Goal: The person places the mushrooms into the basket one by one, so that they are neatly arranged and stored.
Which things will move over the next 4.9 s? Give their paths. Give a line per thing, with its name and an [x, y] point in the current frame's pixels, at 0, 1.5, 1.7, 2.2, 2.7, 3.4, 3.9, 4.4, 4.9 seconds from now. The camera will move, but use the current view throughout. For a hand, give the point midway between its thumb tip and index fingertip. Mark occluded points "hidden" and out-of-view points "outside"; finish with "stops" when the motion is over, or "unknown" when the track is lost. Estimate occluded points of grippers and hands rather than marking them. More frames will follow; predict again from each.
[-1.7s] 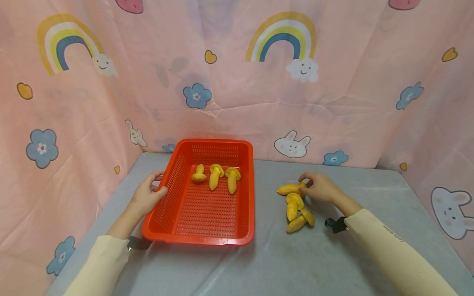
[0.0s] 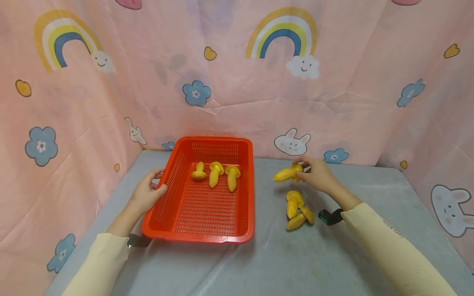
yellow mushroom: [288, 173] [264, 163] [257, 162] [242, 163] [223, 171] [198, 184] [192, 191] [190, 197] [191, 202]
right hand: [300, 168] [276, 155] [270, 154] [254, 155] [234, 161] [207, 174] [200, 181] [198, 187] [199, 191]

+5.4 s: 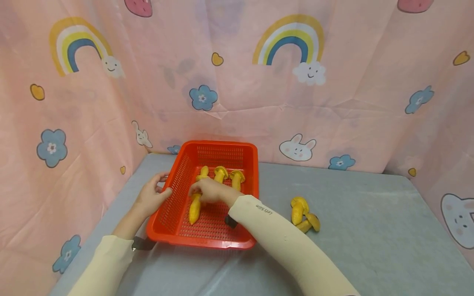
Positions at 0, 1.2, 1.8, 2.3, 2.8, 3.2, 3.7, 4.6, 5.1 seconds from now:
right hand: [204, 197] [197, 188] [200, 178] [212, 177] [230, 175] [245, 172] [258, 174] [290, 184] [301, 191]

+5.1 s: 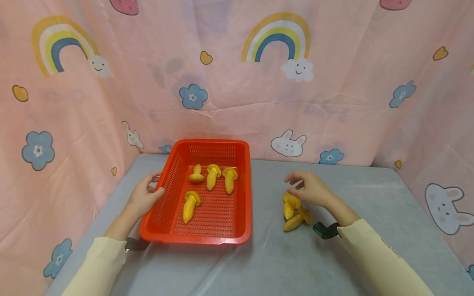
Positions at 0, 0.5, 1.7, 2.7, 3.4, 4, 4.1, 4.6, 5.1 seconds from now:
yellow mushroom: [290, 206] [290, 206] [288, 205] [286, 194] [280, 187] [268, 181] [263, 179] [235, 180] [214, 186]
right hand: [292, 187] [296, 191] [296, 193] [294, 181] [288, 172] [275, 166] [271, 165] [243, 165] [220, 172]

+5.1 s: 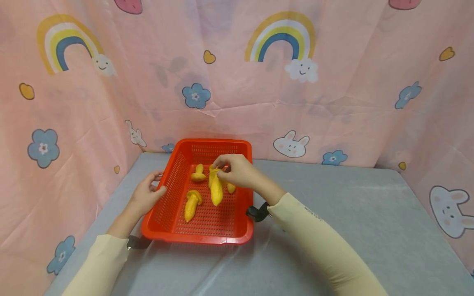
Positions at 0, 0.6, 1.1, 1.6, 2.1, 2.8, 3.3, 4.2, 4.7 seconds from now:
yellow mushroom: [216, 187] [206, 192] [207, 196] [210, 203] [212, 208] stops
right hand: [223, 172] [212, 178] [213, 183] [214, 190] [216, 194] [217, 196] [215, 194] [216, 181] [226, 176]

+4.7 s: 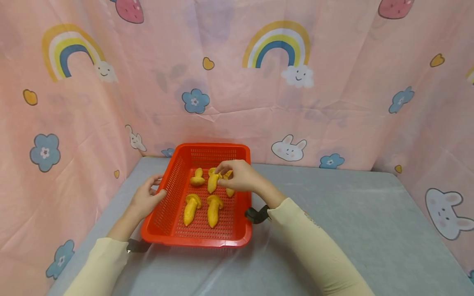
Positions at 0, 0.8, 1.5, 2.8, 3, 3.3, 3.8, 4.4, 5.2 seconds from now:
yellow mushroom with a darker cap: [293, 217] [293, 217] [293, 217] [293, 217] [293, 217] [294, 218] [293, 218] [292, 217] [287, 204]
right hand: [224, 179] [247, 178] [272, 187] [296, 206] [298, 208] [299, 210] [299, 211] [299, 211] [294, 199]

